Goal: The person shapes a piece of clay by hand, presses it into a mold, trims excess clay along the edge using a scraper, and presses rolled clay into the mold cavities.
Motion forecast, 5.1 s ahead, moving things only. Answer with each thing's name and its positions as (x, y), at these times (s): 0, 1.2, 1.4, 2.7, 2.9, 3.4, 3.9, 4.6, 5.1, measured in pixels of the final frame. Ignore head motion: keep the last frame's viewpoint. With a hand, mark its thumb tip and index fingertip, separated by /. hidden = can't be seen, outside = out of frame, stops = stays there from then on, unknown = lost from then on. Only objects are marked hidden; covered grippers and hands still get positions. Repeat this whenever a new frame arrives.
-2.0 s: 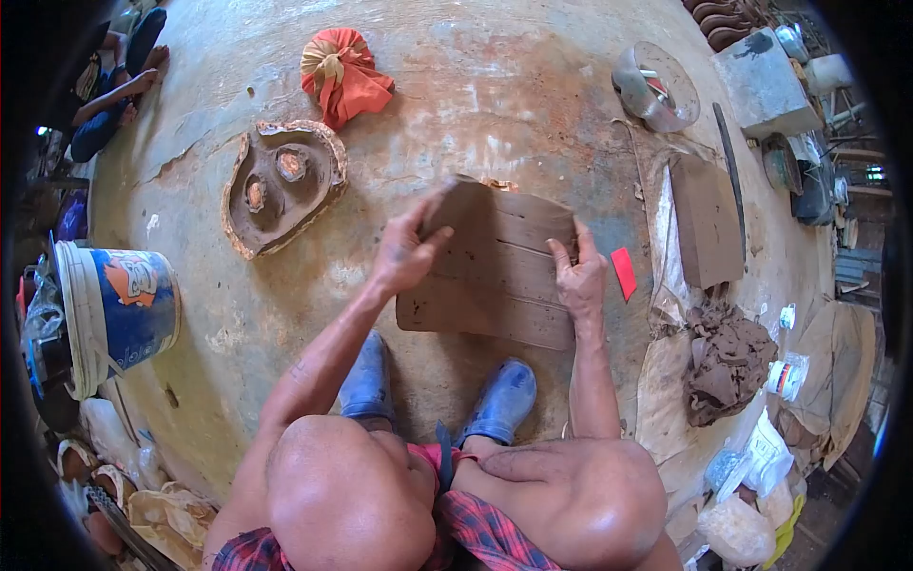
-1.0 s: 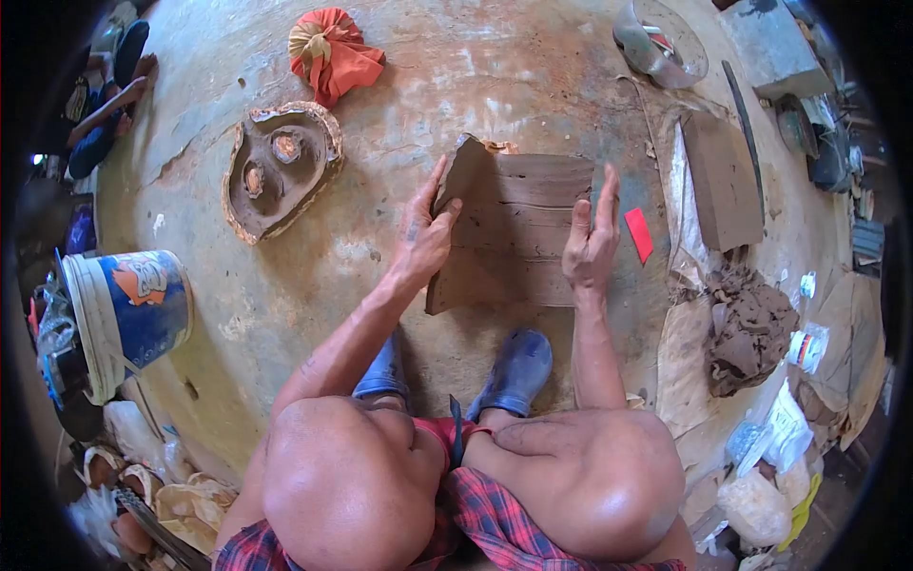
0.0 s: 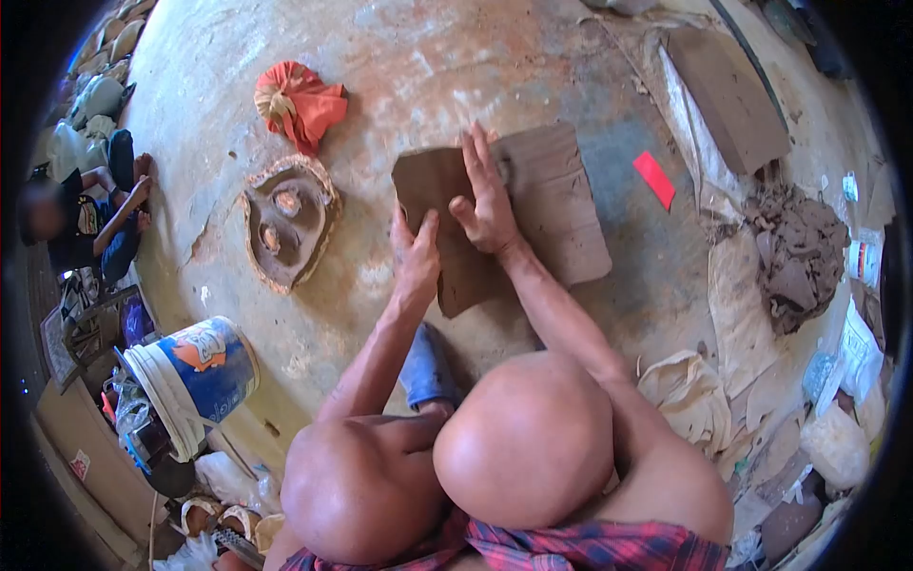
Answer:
brown clay slab: (514, 214) (489, 217) (495, 214) (500, 218) (503, 214) (517, 213) (503, 220) (490, 218) (491, 215)
left hand: (435, 210)/(419, 182) (417, 232)/(406, 196) (428, 252)/(415, 226) (378, 243)/(402, 222) (380, 225)/(403, 207) (380, 233)/(413, 212) (383, 236)/(406, 217) (382, 204)/(411, 189) (387, 196)/(414, 181)
right hand: (450, 206)/(466, 131) (379, 268)/(383, 190) (362, 281)/(366, 185) (389, 302)/(373, 225) (403, 283)/(390, 196) (444, 279)/(440, 203) (553, 210)/(566, 130) (517, 106)/(465, 132) (464, 140)/(465, 171)

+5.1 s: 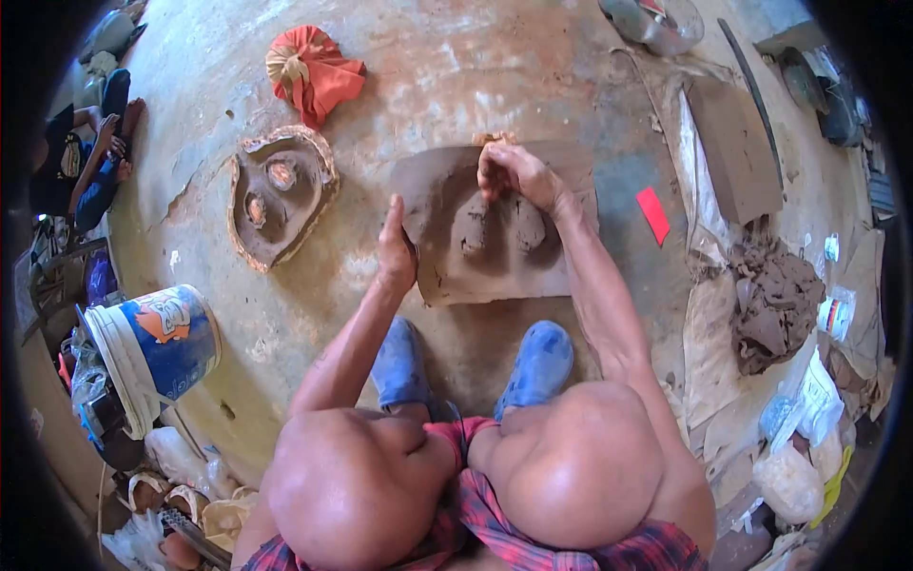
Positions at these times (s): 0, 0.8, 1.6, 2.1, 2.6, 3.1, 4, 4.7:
left hand: (396, 185)/(423, 175) (391, 229)/(405, 215) (383, 228)/(404, 214) (388, 227)/(414, 210) (395, 220)/(414, 206) (404, 208)/(398, 196) (416, 152)/(412, 146) (409, 152)/(414, 144)
right hand: (488, 144)/(480, 175) (561, 225)/(551, 200) (489, 217)/(508, 179) (436, 260)/(426, 240) (436, 186)/(456, 116) (461, 107)/(479, 51) (580, 118)/(566, 57) (517, 120)/(523, 169)

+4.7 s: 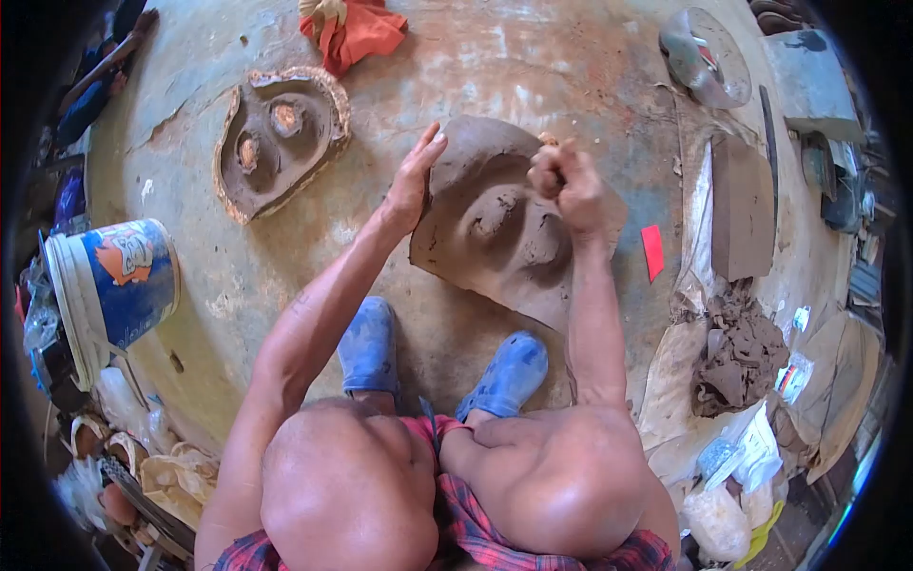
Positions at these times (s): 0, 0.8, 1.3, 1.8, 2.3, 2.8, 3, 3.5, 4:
brown clay slab: (514, 224) (514, 225) (514, 225) (507, 230) (494, 236) (516, 233) (510, 229) (520, 227) (528, 232)
left hand: (441, 130)/(441, 120) (436, 145)/(449, 133) (425, 175)/(417, 172) (415, 187)/(426, 175) (403, 191)/(431, 180) (423, 200)/(433, 187) (465, 251)/(441, 236) (461, 226)/(433, 223) (463, 211)/(432, 202)
right hand: (574, 134)/(560, 184) (588, 175)/(544, 173) (606, 218)/(579, 176) (520, 210)/(547, 195) (484, 237)/(498, 209) (470, 231)/(479, 202) (571, 230)/(604, 211) (648, 271)/(673, 264) (571, 287)/(646, 261)

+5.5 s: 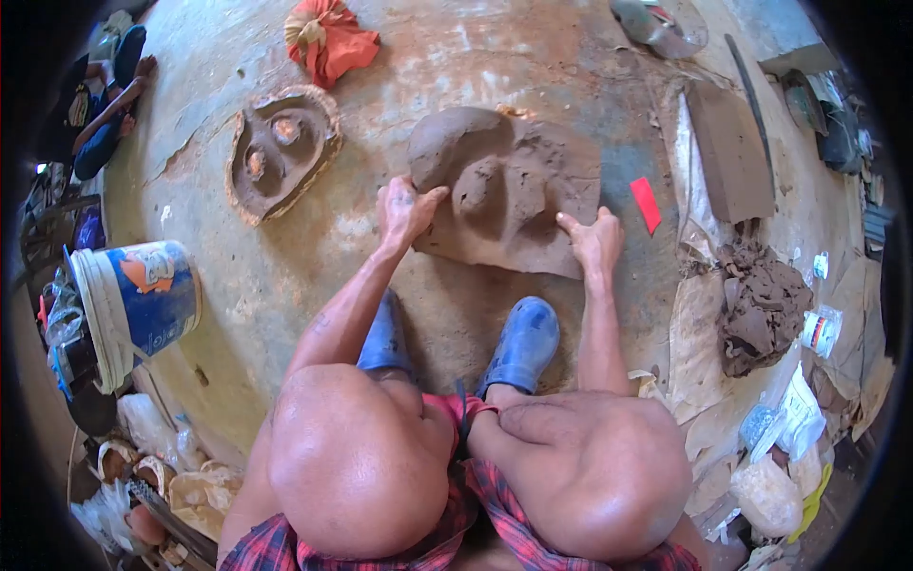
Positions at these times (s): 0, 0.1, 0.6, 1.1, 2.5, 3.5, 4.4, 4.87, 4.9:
left hand: (445, 188)/(421, 188) (443, 190)/(418, 191) (451, 179)/(420, 176) (453, 176)/(392, 144) (471, 156)/(405, 97) (486, 153)/(427, 84) (409, 192)/(353, 152) (409, 207)/(382, 174) (409, 207)/(383, 174)
right hand: (559, 219)/(597, 216) (561, 219)/(600, 217) (561, 202)/(592, 210) (553, 196)/(595, 199) (541, 161)/(605, 127) (506, 142)/(543, 88) (508, 139)/(515, 116) (567, 119)/(568, 124) (576, 126)/(578, 135)

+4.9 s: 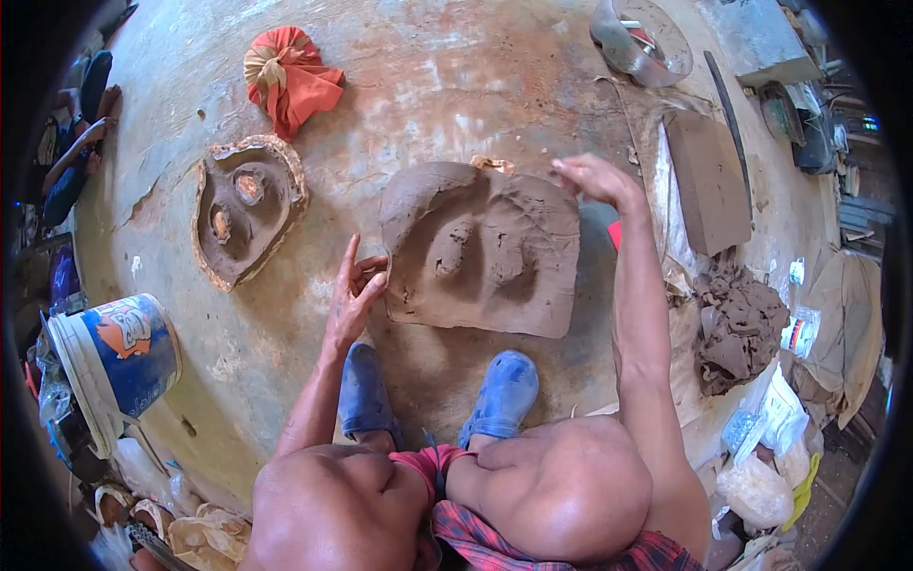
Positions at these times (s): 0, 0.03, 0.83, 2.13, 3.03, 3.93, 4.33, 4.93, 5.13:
left hand: (384, 276)/(352, 236) (384, 275)/(354, 236) (389, 276)/(380, 246) (393, 284)/(392, 251) stops
right hand: (546, 170)/(546, 171) (555, 176)/(555, 181) (590, 168)/(598, 159) (492, 179)/(494, 160) (493, 176)/(502, 165) (496, 200)/(496, 161) (491, 195)/(497, 161) (506, 194)/(512, 174) (522, 155)/(535, 151)

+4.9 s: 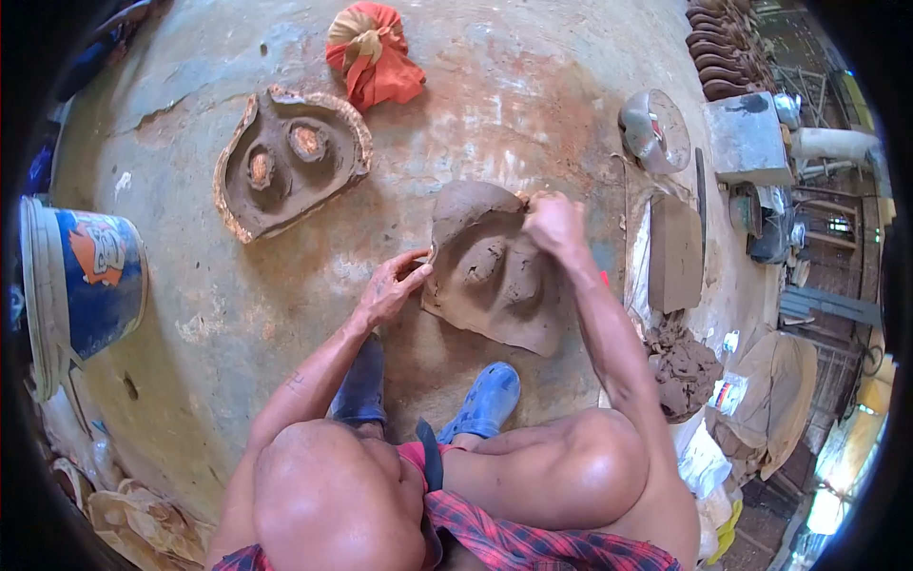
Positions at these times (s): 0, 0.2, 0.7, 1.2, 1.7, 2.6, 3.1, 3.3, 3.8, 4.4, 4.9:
red plastic scraper: (605, 283) (605, 283) (605, 283) (605, 283) (605, 283) (603, 287) (602, 288) (604, 292) (604, 239) (556, 211) (534, 233)
left hand: (428, 265)/(428, 254) (429, 269)/(428, 254) (432, 273)/(430, 253) (433, 273)/(429, 252) (431, 274)/(429, 254) (431, 271)/(426, 251) (452, 278)/(431, 258) (451, 278)/(435, 261) (500, 211)/(495, 167) (507, 213)/(508, 191) (507, 213)/(509, 194)
right hand: (538, 229)/(541, 214) (560, 202)/(565, 201) (532, 205)/(543, 210) (533, 202)/(544, 208) (529, 226)/(529, 196) (533, 227)/(534, 208) (589, 298)/(609, 279) (595, 300)/(608, 285) (582, 231)/(576, 226) (538, 220)/(536, 218) (520, 228)/(516, 235)

